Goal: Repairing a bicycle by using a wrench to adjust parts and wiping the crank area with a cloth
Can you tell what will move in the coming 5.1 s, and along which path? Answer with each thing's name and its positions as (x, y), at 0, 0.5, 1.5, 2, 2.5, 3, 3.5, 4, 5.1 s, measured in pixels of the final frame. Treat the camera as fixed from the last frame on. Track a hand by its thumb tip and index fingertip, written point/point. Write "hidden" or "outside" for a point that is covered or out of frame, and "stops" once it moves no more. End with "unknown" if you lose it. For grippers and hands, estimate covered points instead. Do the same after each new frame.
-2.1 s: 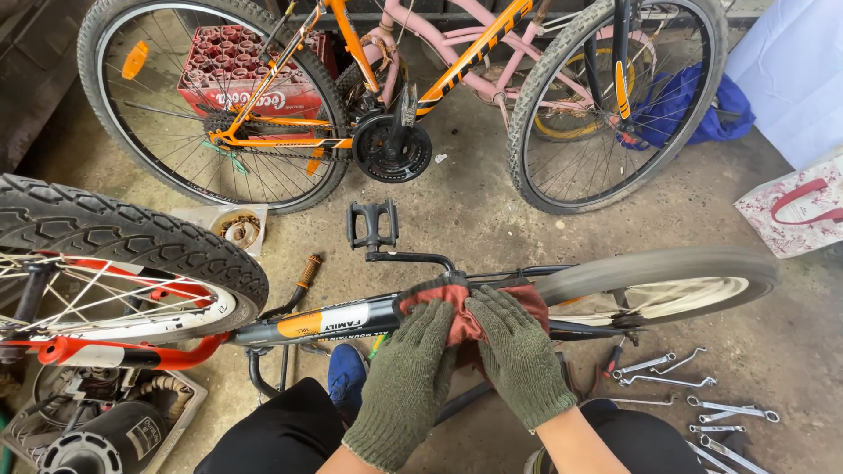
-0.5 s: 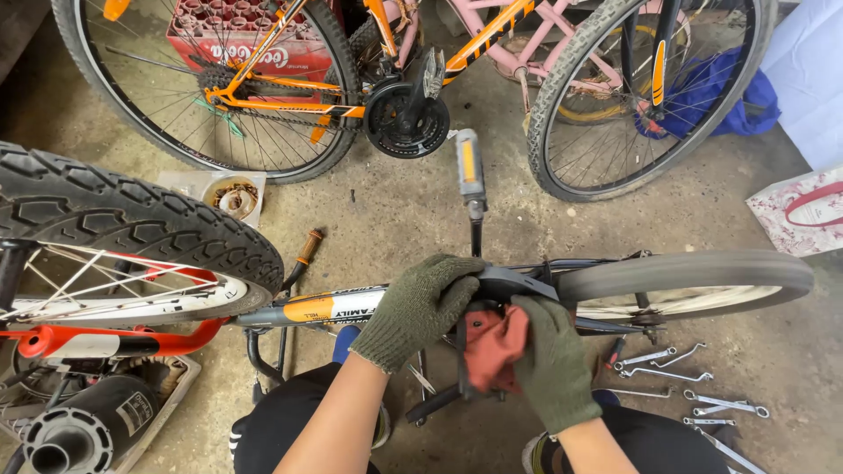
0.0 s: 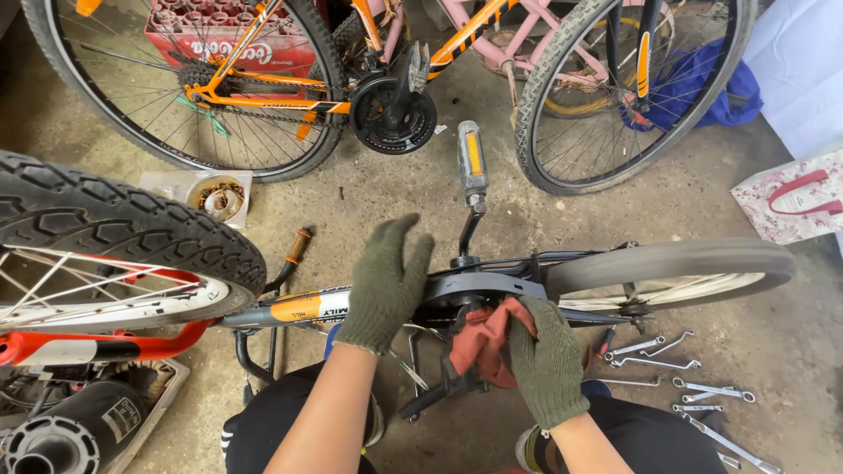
red cloth: (487, 340) (469, 341) (466, 404) (445, 393) (465, 387) (467, 386) (491, 363) (465, 338) (474, 360)
black bicycle crank with grey pedals: (468, 292) (476, 298) (467, 306) (461, 305) (468, 303) (469, 304) (465, 315) stops
left hand: (431, 243)/(418, 220) (454, 251)/(452, 228) (460, 328)/(469, 264) (465, 312)/(473, 265) (462, 311)/(473, 267) (463, 311)/(470, 269) (436, 325)/(424, 268) (426, 321)/(432, 278) (451, 317)/(460, 282)
right hand: (511, 324)/(515, 299) (484, 351)/(497, 302) (462, 361)/(466, 345) (446, 360)/(456, 334) (461, 347)/(465, 329) (461, 346)/(467, 330) (504, 313)/(526, 295) (459, 330)/(483, 313) (509, 328)/(513, 310)

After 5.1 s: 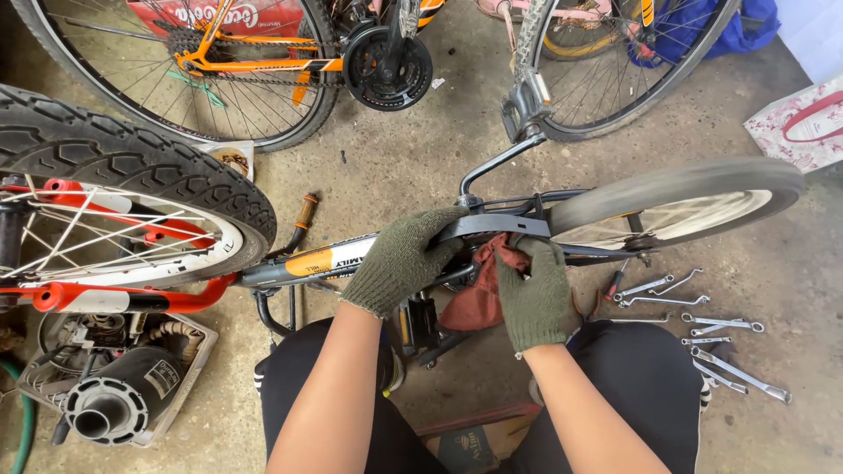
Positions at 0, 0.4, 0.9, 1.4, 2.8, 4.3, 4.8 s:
red cloth: (479, 290) (477, 288) (470, 284) (468, 282) (519, 325) (439, 308) (461, 295)
left hand: (454, 247)/(460, 214) (450, 248)/(462, 213) (448, 246)/(458, 214) (450, 246)/(458, 216) (424, 285)/(388, 248) (414, 273)/(412, 272) (412, 268)/(411, 269)
right hand: (510, 256)/(514, 239) (487, 263)/(498, 239) (477, 267)/(477, 242) (471, 268)/(467, 243) (554, 286)/(607, 251) (452, 267)/(463, 260) (484, 256)/(496, 248)

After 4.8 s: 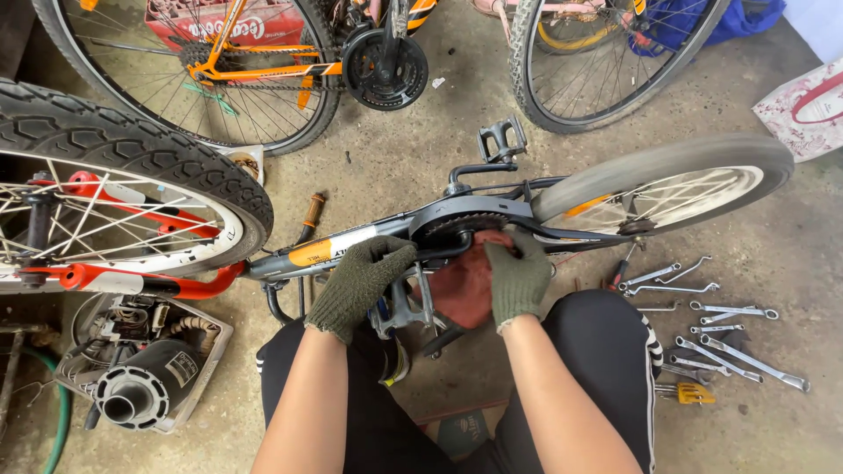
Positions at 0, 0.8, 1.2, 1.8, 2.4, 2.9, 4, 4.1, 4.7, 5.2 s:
red cloth: (464, 283) (475, 284) (516, 276) (518, 299) (506, 297) (540, 279) (594, 296) (601, 309) (573, 292) (566, 314)
left hand: (413, 252)/(413, 255) (408, 250)/(408, 250) (405, 239)/(389, 213) (471, 273)/(478, 241) (452, 257)/(433, 206) (450, 264)/(448, 219) (543, 318)/(538, 298) (553, 333)/(545, 320) (525, 271)/(515, 261) (533, 266)/(505, 243)
right hand: (485, 245)/(497, 237) (494, 242)/(510, 239) (553, 248)/(561, 231) (557, 274)/(556, 245) (546, 277)/(524, 244) (617, 245)/(617, 215) (619, 260)/(623, 222) (617, 260)/(620, 224) (601, 261)/(600, 235) (604, 307)/(601, 287)

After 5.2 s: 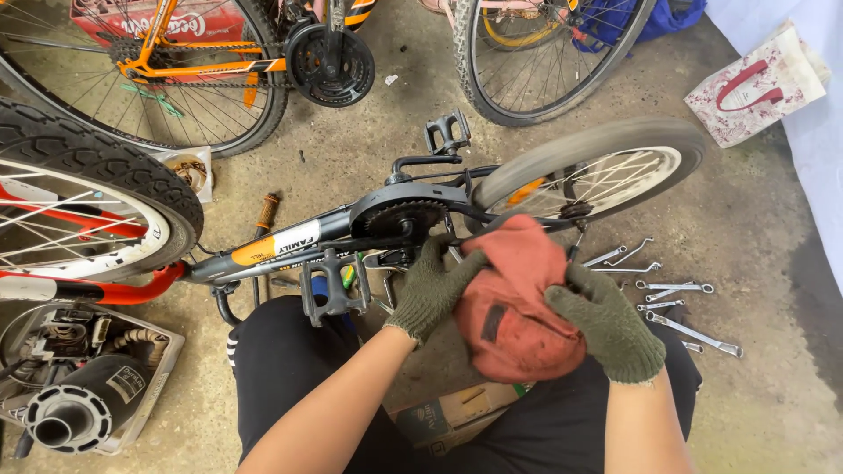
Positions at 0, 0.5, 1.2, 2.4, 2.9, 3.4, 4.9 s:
red cloth: (516, 300) (545, 278) (564, 254) (622, 281) (605, 267) (585, 277) (460, 282)
left hand: (483, 255)/(457, 235) (497, 282)/(491, 281) (470, 263)/(468, 243) (484, 280)/(489, 267) (481, 263)/(484, 254) (471, 253)/(470, 240) (425, 263)/(419, 224)
right hand: (550, 291)/(548, 272) (612, 254)/(604, 232) (672, 245)/(694, 227) (759, 266)/(780, 236) (678, 268)/(755, 236) (672, 269)/(738, 245) (490, 278)/(493, 250)

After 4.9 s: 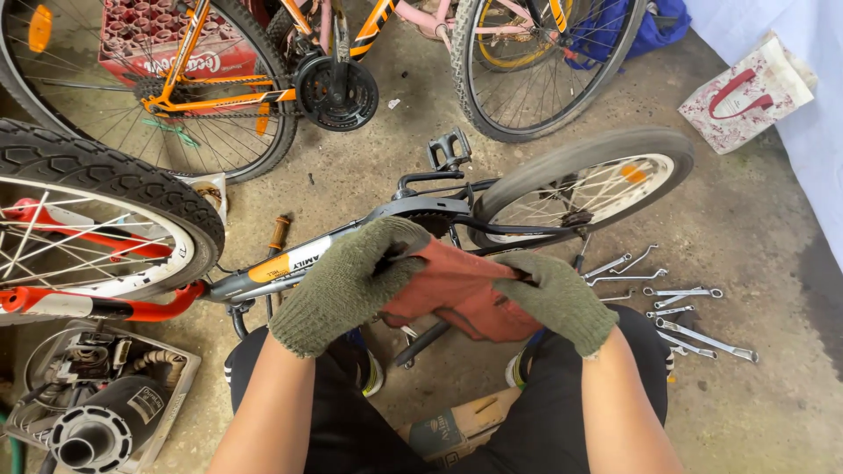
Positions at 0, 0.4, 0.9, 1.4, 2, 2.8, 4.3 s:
red cloth: (458, 290) (478, 283) (522, 290) (486, 280) (471, 284) (478, 316) (467, 290)
left hand: (423, 270)/(417, 234) (467, 299)/(492, 274) (481, 321)/(486, 274) (463, 265)/(476, 252) (453, 259)/(462, 247) (479, 267)/(485, 254) (430, 245)/(436, 236)
right hand: (488, 286)/(490, 260) (475, 298)/(489, 240) (552, 268)/(555, 245) (499, 273)/(558, 218) (498, 298)/(508, 288) (482, 299)/(484, 284) (517, 287)/(520, 266)

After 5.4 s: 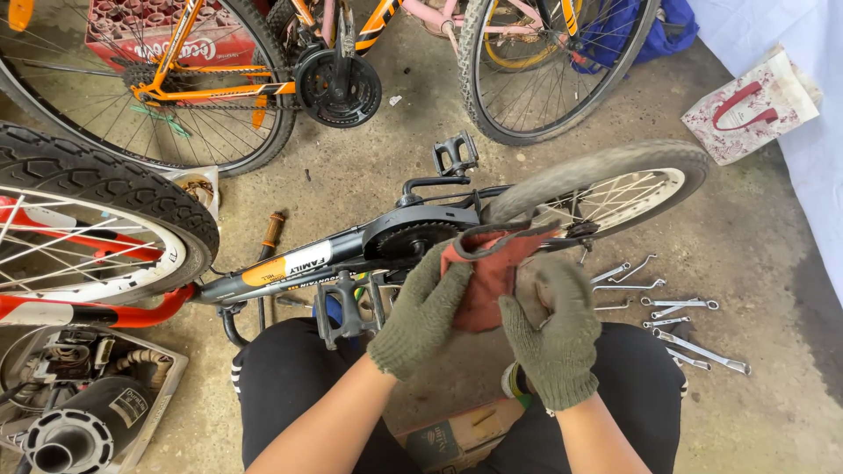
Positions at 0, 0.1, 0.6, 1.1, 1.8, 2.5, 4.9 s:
red cloth: (490, 274) (484, 273) (507, 276) (430, 236) (427, 231) (436, 239) (442, 254)
left hand: (465, 267)/(477, 239) (461, 269)/(475, 240) (419, 235)/(428, 191) (385, 200)/(402, 185) (390, 207)/(402, 188) (389, 247)/(405, 202) (413, 236)/(423, 199)
right hand: (498, 300)/(539, 257) (484, 310)/(562, 246) (529, 277)/(551, 237) (440, 245)/(423, 214) (430, 235)/(426, 215) (444, 240)/(446, 217) (455, 251)/(450, 246)

